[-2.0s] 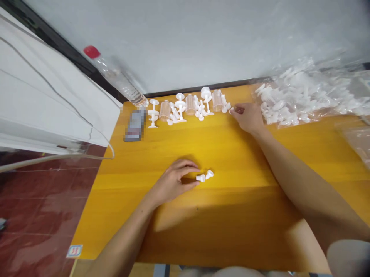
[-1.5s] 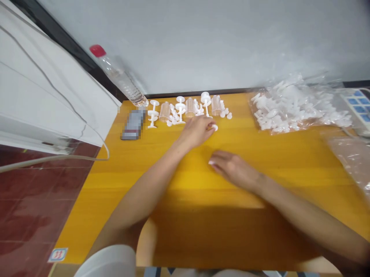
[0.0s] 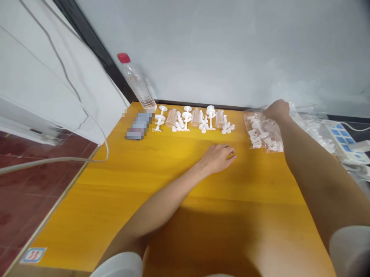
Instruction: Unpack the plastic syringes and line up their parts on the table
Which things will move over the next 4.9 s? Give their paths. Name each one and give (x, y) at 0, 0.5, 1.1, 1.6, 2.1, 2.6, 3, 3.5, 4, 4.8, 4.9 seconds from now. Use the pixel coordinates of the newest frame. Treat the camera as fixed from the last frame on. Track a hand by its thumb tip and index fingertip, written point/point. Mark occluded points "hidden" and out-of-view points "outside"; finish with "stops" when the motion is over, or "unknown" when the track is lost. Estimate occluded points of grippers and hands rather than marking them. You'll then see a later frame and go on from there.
clear plastic bag: hidden (266, 131) (252, 166) (222, 185) (227, 189) (245, 180) (270, 182) (283, 188) stops
clear syringe barrel: hidden hidden (263, 208) (240, 201) (258, 203) (248, 190) (218, 174) (211, 179) (218, 177) (201, 169) (188, 161)
white syringe plunger: hidden hidden (245, 175) (222, 193) (239, 201) (208, 195) (179, 189) (189, 179) (196, 177) (183, 174) (172, 168)
small white nozzle: hidden hidden hidden hidden hidden (264, 186) (237, 165) (228, 176) (232, 176) (229, 169) (229, 166)
left hand: (235, 156)/(233, 156) (235, 157)/(234, 157) (246, 168)/(239, 142) (208, 198)/(198, 195) (240, 215)/(245, 203) (190, 200)/(189, 196) (156, 198)/(160, 192) (202, 192)/(199, 164) (207, 183)/(204, 173) (187, 166)/(187, 167) (178, 159)/(178, 159)

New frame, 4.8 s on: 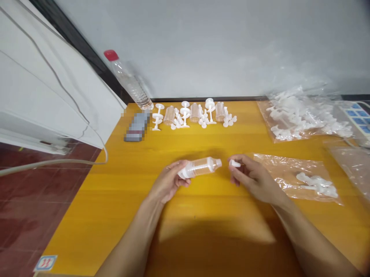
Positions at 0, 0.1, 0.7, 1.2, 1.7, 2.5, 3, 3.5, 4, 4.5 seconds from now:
clear plastic bag: (296, 178) (296, 178) (296, 178) (296, 178) (296, 178) (296, 178) (296, 178) (296, 178) (296, 178) (270, 174)
clear syringe barrel: (203, 165) (189, 159) (161, 140) (139, 137) (176, 143) (156, 157) (158, 155) (158, 153) (161, 152) (161, 152)
white syringe plunger: (184, 172) (173, 167) (151, 154) (132, 153) (158, 157) (145, 154) stops
small white nozzle: (234, 163) (234, 160) (192, 154) (167, 142) stops
left hand: (188, 164)/(189, 165) (177, 158)/(178, 158) (144, 150)/(148, 147) (123, 146)/(128, 146) (166, 157)/(159, 147) (144, 159)/(140, 150) (148, 158)/(143, 149) (143, 157)/(133, 148) (251, 182)/(247, 178) (251, 178)/(241, 174)
right hand: (231, 168)/(230, 169) (227, 166)/(226, 163) (193, 156)/(194, 161) (168, 146)/(169, 146) (168, 148)/(171, 147) (145, 159)/(163, 157) (154, 156)/(162, 156) (155, 156)/(166, 153) (326, 188)/(335, 180) (301, 180)/(301, 172)

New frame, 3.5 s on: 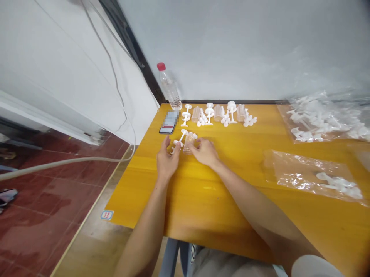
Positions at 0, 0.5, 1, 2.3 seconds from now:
clear plastic bag: (314, 176) (314, 176) (288, 168) (286, 163)
left hand: (180, 144)/(171, 137) (271, 170)/(267, 169) (271, 167)/(260, 165) (245, 167)/(244, 163)
right hand: (188, 144)/(194, 144) (347, 184)/(358, 179) (320, 177)/(321, 171) (342, 159)/(345, 150)

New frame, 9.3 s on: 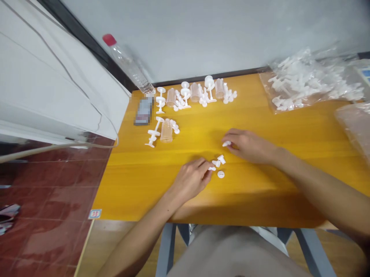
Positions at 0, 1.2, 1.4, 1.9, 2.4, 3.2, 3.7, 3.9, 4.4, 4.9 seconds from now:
small white nozzle: (227, 144) (182, 126) (182, 126) (182, 126) hidden hidden hidden hidden hidden hidden
small white nozzle: (221, 159) (221, 159) (219, 158) (203, 142) (182, 131) hidden hidden hidden hidden hidden
small white nozzle: (216, 163) (216, 163) (216, 163) (216, 163) (182, 148) (186, 137) hidden hidden hidden hidden
small white nozzle: (212, 168) (186, 140) (185, 139) (179, 135) (179, 135) hidden hidden hidden hidden hidden
small white nozzle: (221, 175) (221, 175) (221, 175) (221, 175) (221, 175) (193, 121) (178, 121) hidden hidden hidden
left hand: (210, 171)/(214, 169) (188, 141)/(185, 139) (188, 140)/(184, 139) (196, 155)/(193, 147) (184, 148)/(183, 146) (187, 138)/(186, 135) (182, 134)/(179, 129) (178, 134)/(167, 121) (209, 148)/(203, 131) (264, 141)/(259, 126)

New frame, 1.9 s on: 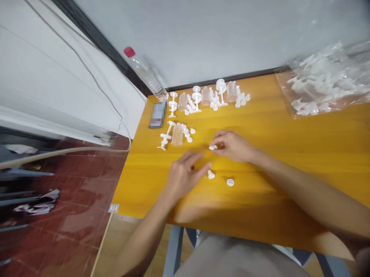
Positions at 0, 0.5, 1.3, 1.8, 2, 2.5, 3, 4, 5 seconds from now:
small white nozzle: (213, 147) (192, 135) hidden hidden hidden hidden hidden hidden hidden
small white nozzle: (211, 175) (191, 152) (196, 141) hidden hidden hidden hidden hidden hidden
small white nozzle: (230, 182) (230, 182) (204, 125) (189, 125) hidden hidden hidden hidden hidden
clear plastic bag: hidden hidden hidden hidden hidden hidden (335, 83) (289, 150) (270, 158)
clear syringe with white plunger: hidden hidden hidden hidden hidden hidden hidden (274, 154) (269, 164)
left hand: (206, 160)/(203, 151) (194, 153)/(193, 150) (198, 142)/(196, 139) (192, 138)/(190, 132) (189, 138)/(179, 125) (219, 154)/(214, 137) (281, 149)/(276, 133) (247, 109)/(239, 104) (250, 167)/(253, 159)
right hand: (215, 149)/(210, 148) (200, 144)/(200, 141) (204, 129)/(201, 127) (186, 121)/(186, 124) (184, 117)/(186, 115) (260, 103)/(280, 80) (322, 83)/(343, 68) unknown

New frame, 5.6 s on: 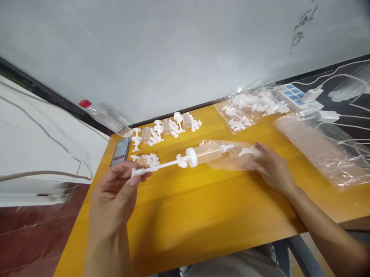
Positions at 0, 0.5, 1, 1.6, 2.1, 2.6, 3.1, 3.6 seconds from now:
clear plastic bag: (230, 155) (251, 148) stops
clear syringe with white plunger: (195, 156) (185, 181) (186, 172) (186, 173) (182, 173) (181, 171) (180, 172) (154, 166)
long white nozzle: (228, 147) (223, 170) hidden hidden (203, 166) (208, 159) (207, 164) (199, 149)
left hand: (139, 176)/(136, 167) (126, 199)/(130, 188) (183, 174)/(184, 172) (181, 171)/(185, 176) (175, 170)/(180, 178) (177, 173)/(179, 173) (178, 180)/(175, 170) (141, 166)/(148, 169)
right hand: (249, 159)/(254, 143) (243, 167)/(243, 156) (202, 152)/(216, 167) (200, 162)/(211, 169) (200, 157)/(216, 170) (197, 158)/(210, 171) (197, 159)/(205, 170) (189, 156)/(190, 146)

